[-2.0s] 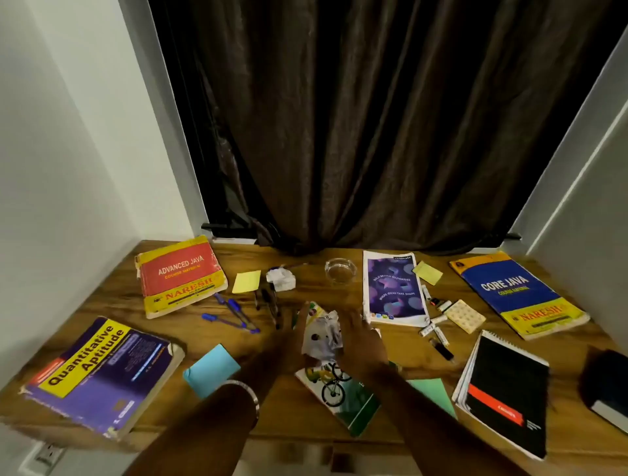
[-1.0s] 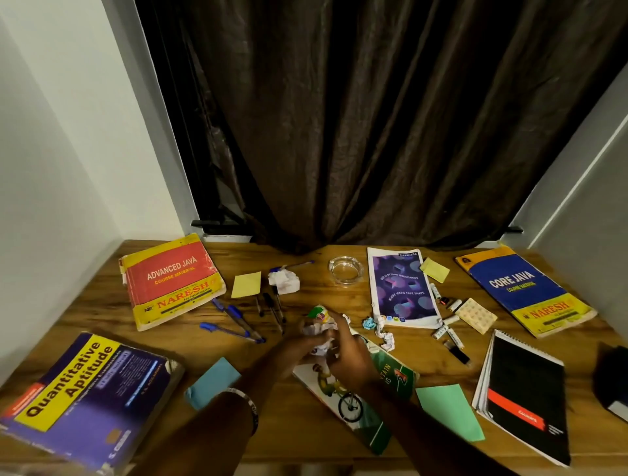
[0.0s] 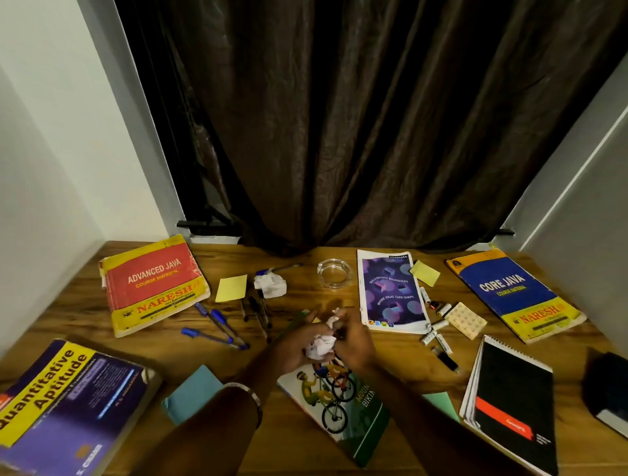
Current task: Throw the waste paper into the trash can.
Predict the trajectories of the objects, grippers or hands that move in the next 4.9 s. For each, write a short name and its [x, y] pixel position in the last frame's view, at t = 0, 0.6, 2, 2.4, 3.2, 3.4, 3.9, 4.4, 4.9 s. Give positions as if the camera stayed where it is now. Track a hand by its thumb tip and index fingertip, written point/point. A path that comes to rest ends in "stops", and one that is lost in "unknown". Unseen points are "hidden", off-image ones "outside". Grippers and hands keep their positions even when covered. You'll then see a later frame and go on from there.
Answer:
bunch of crumpled waste paper: [320, 344] [271, 344] [272, 345] [259, 330] [247, 328] [256, 314] [337, 324] [436, 391] [537, 473]
crumpled white paper ball: [270, 285] [270, 285] [270, 285] [270, 285] [269, 283] [276, 276] [361, 304] [503, 410] outside
small crumpled blue paper scrap: hidden hidden [299, 312] [250, 298] [232, 293] [239, 280] [334, 296] [464, 381] outside
left hand: [336, 331]/[329, 311] [286, 320]/[283, 327] [284, 324]/[286, 320] [254, 302]/[256, 304] [236, 295]/[242, 295] [245, 283]/[248, 284] [341, 302]/[346, 307] [474, 395]/[481, 403] outside
right hand: [328, 338]/[333, 318] [319, 337]/[313, 314] [294, 314]/[298, 304] [255, 288]/[257, 295] [266, 289]/[271, 270] [266, 277]/[279, 265] [356, 305]/[364, 293] [499, 412]/[506, 399] outside

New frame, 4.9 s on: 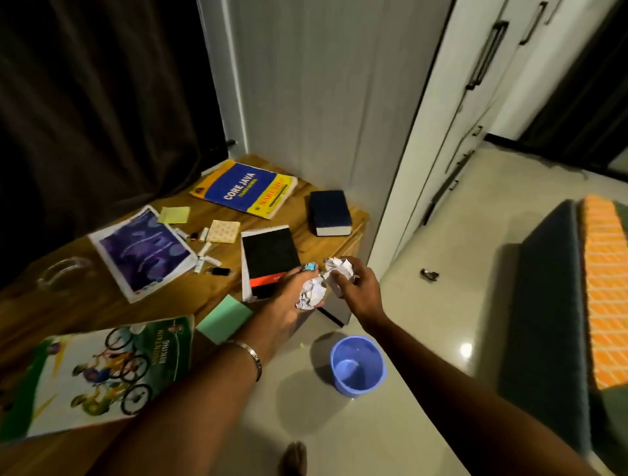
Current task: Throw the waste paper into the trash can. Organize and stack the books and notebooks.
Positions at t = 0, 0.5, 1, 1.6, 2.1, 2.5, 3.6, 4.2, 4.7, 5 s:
bunch of crumpled waste paper: [311, 292] [353, 312] [358, 347] [351, 367] [349, 368] [349, 368] [349, 368] hidden hidden hidden
crumpled white paper ball: [339, 271] [380, 277] [390, 309] [367, 352] [361, 365] [361, 365] [361, 365] hidden hidden hidden
small crumpled blue paper scrap: [310, 267] [359, 277] [367, 313] [351, 368] [351, 368] hidden hidden hidden hidden hidden
left hand: [321, 274]/[322, 270] [366, 283]/[370, 285] [375, 312]/[375, 315] [365, 338]/[361, 336] [371, 326]/[368, 325] [384, 284]/[377, 281] [246, 254]/[231, 249] [149, 341]/[128, 349] [100, 364]/[76, 379] [94, 343]/[73, 357]
right hand: [333, 271]/[336, 261] [378, 278]/[380, 271] [386, 307]/[388, 304] [367, 345]/[375, 340] [380, 330]/[387, 323] [384, 280]/[393, 271] [285, 238]/[285, 217] [194, 311]/[183, 284] [155, 325]/[136, 310] [134, 312]/[128, 298]

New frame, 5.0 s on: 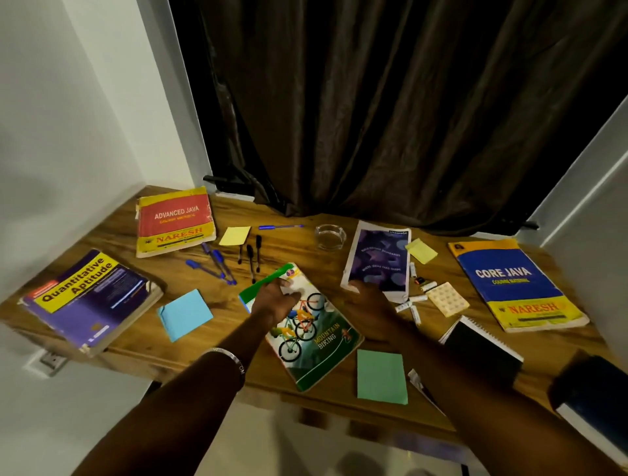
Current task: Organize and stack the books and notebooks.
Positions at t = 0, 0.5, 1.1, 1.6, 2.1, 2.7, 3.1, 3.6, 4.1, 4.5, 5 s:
green Mountain Biking notebook: [301, 325] [296, 327] [295, 272] [296, 257] [350, 272] [424, 279] [468, 278] [499, 289] [495, 291] [499, 288] [506, 283]
blue and yellow Core Java book: [510, 283] [510, 283] [510, 283] [510, 283] [510, 283] [510, 283] [510, 283] [495, 292] [499, 292] [512, 288] [531, 283]
left hand: [304, 293]/[290, 290] [280, 304]/[257, 313] [280, 258]/[283, 252] [283, 272]/[285, 262] [340, 266]/[338, 255] [428, 270]/[421, 259] [478, 268]/[465, 261] [504, 291]/[491, 274] [505, 293]/[479, 275] [501, 285]/[491, 278] [488, 276]/[484, 262]
right hand: [337, 300]/[341, 286] [323, 314]/[325, 308] [325, 273]/[328, 266] [330, 265]/[331, 258] [386, 269]/[386, 265] [475, 272]/[469, 272] [522, 271]/[514, 267] [549, 280]/[542, 274] [546, 285]/[537, 275] [542, 284]/[543, 285] [512, 269]/[524, 267]

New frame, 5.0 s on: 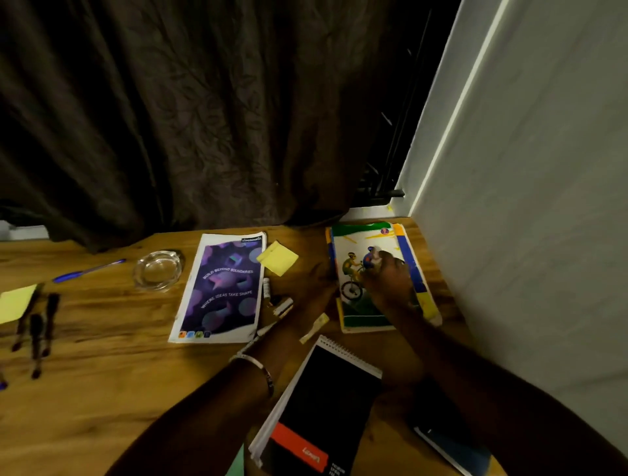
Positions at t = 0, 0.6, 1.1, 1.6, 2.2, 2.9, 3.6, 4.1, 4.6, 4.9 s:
purple and white Classmate notebook: [222, 287] [217, 289] [212, 279] [198, 262] [305, 264] [376, 277] [369, 274] stops
black spiral notepad with red stripe: [319, 410] [319, 410] [319, 410] [319, 410] [319, 410] [319, 410] [319, 410] [315, 419] [315, 414] [322, 398]
left hand: [335, 285]/[333, 267] [199, 297]/[189, 294] [194, 283]/[195, 273] [176, 256]/[175, 247] [269, 281]/[277, 269] [344, 301]/[347, 283] [336, 310]/[330, 301] [309, 347]/[300, 346] [308, 371]/[307, 358] [311, 355]/[317, 349]
right hand: [363, 267]/[379, 257] [240, 308]/[248, 307] [225, 308]/[235, 308] [229, 283]/[236, 284] [341, 271]/[349, 263] [399, 286]/[397, 278] [382, 304]/[395, 294] [348, 372]/[378, 352] [356, 387]/[378, 368] [364, 367]/[377, 365]

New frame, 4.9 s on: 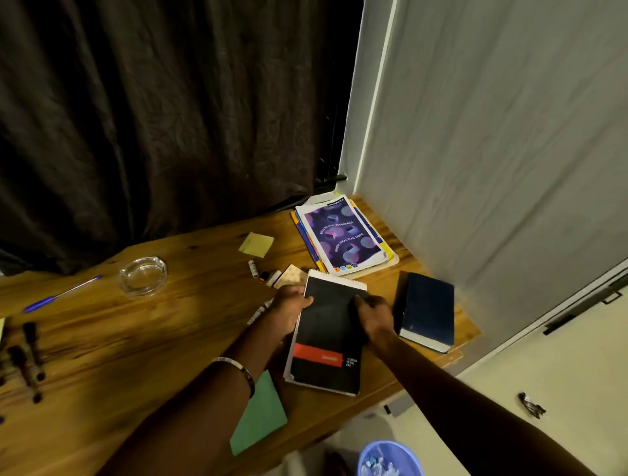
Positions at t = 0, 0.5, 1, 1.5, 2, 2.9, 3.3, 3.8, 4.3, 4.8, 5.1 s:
blue and yellow Core Java book: [344, 240] [344, 240] [344, 240] [344, 240] [351, 236] [356, 218] [363, 222] [367, 228] [363, 230] [358, 228] [351, 255]
purple and white Classmate notebook: [341, 235] [341, 235] [341, 235] [341, 235] [345, 230] [350, 213] [361, 225] [365, 235] [361, 238] [356, 228] [348, 252]
black spiral notepad with red stripe: [329, 333] [342, 266] [346, 234] [345, 235] [344, 236] [348, 220] [356, 240] [359, 249] [355, 252] [356, 235] [349, 257]
left hand: [312, 302]/[315, 298] [319, 254]/[320, 245] [325, 238]/[330, 233] [339, 241]/[328, 230] [339, 245]/[332, 245] [336, 231]/[324, 226] [342, 257]/[318, 244] [352, 254]/[320, 253] [349, 264]/[319, 256] [350, 249]/[326, 243] [340, 276]/[327, 274]
right hand: [356, 297]/[364, 297] [362, 259]/[366, 248] [366, 223]/[360, 217] [352, 230]/[350, 220] [362, 237]/[373, 235] [372, 227]/[376, 222] [376, 254]/[385, 231] [378, 261]/[390, 243] [377, 260]/[389, 242] [380, 241]/[386, 230] [374, 259]/[380, 245]

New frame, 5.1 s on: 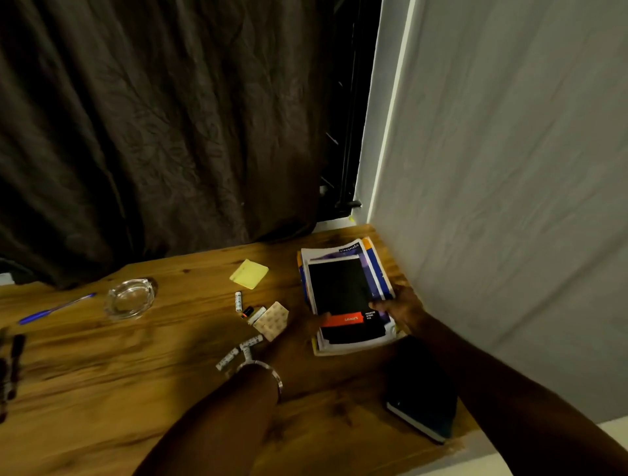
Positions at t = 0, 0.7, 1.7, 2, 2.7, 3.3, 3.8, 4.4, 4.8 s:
left hand: [332, 320]/[321, 315] [309, 303]/[298, 291] outside outside outside outside outside outside outside
right hand: [369, 308]/[381, 289] [346, 299]/[356, 278] [48, 411]/[60, 350] outside outside outside outside outside outside

